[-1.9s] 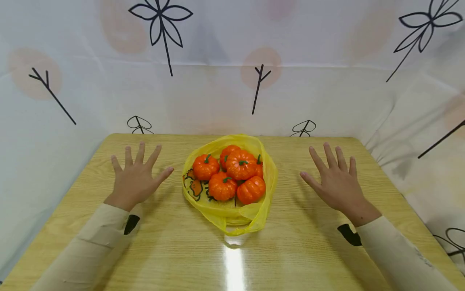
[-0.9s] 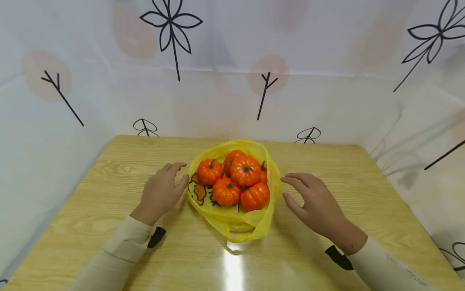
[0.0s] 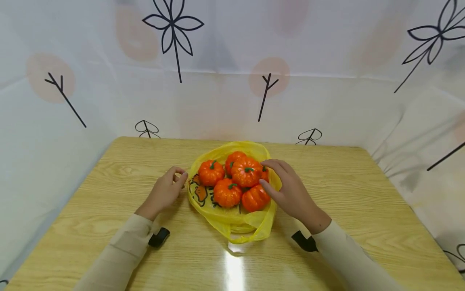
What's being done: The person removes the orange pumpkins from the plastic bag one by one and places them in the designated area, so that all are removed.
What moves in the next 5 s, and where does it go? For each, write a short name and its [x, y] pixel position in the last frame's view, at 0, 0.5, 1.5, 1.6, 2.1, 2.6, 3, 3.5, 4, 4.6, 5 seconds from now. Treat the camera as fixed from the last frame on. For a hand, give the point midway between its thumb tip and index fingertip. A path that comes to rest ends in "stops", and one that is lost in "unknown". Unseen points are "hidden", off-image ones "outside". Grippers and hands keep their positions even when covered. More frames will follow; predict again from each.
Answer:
small orange pumpkin: [246, 172] [246, 172] [246, 173] [247, 173] [250, 172] [250, 169] [262, 157] [278, 152] [281, 162] [282, 168] [283, 168]
yellow plastic bag: [235, 194] [233, 194] [232, 195] [233, 195] [236, 197] [235, 197] [236, 196] [227, 194] [223, 194] stops
left hand: [193, 174] [196, 181] [196, 192] [196, 193] [197, 201] [197, 180] [189, 178] [178, 177] [177, 177] [180, 182] [180, 182]
right hand: [266, 174] [258, 174] [258, 176] [259, 174] [261, 172] [263, 171] [276, 160] [291, 154] [294, 160] [295, 164] [295, 166]

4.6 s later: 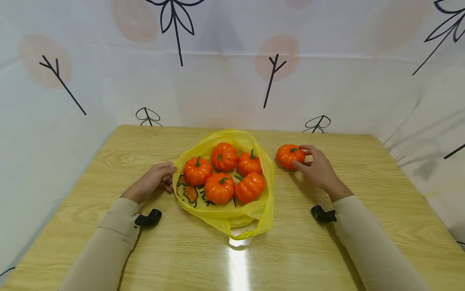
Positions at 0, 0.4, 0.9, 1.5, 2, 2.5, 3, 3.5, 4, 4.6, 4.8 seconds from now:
right hand: [303, 154] [303, 156] [308, 153] [292, 154] [268, 169] [255, 182] [251, 191] [252, 192] [252, 191] [253, 194] [254, 194]

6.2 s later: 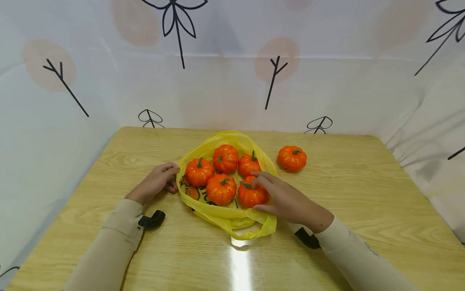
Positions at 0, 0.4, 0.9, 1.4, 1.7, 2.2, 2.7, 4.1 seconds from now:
small orange pumpkin: [253, 192] [254, 188] [258, 180] [262, 175] [271, 166] [286, 154] [303, 147] [322, 150]
right hand: [260, 201] [262, 197] [267, 191] [272, 181] [281, 173] [296, 161] [311, 150] [331, 149]

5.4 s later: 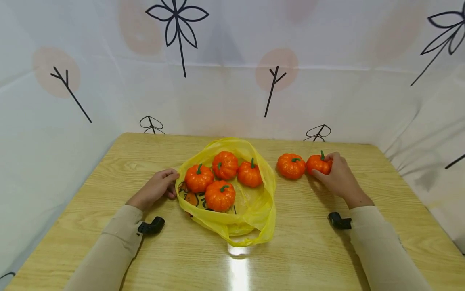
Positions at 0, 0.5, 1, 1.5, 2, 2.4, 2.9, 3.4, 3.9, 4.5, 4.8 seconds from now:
right hand: [326, 165] [326, 167] [326, 167] [329, 159] [324, 158] [314, 161] [301, 163] [289, 169] [279, 174] [267, 177] [263, 174]

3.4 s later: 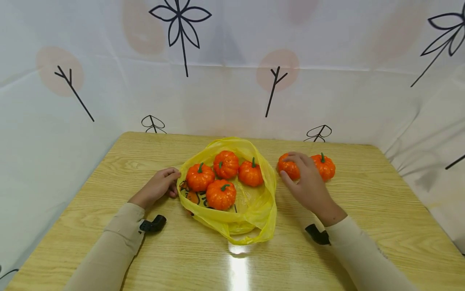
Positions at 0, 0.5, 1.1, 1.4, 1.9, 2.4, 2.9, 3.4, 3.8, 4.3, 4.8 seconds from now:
right hand: [290, 168] [279, 174] [268, 176] [264, 173] [249, 167] [234, 175] [226, 184] [224, 190] [224, 193] stops

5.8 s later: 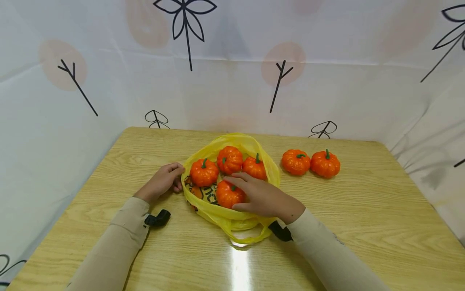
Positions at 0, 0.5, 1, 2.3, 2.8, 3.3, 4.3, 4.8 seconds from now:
small orange pumpkin: [231, 194] [238, 187] [247, 181] [287, 151] [308, 143] [323, 143] [347, 147] [356, 151]
right hand: [234, 194] [242, 188] [251, 182] [295, 152] [315, 144] [331, 141] [357, 142] [367, 145]

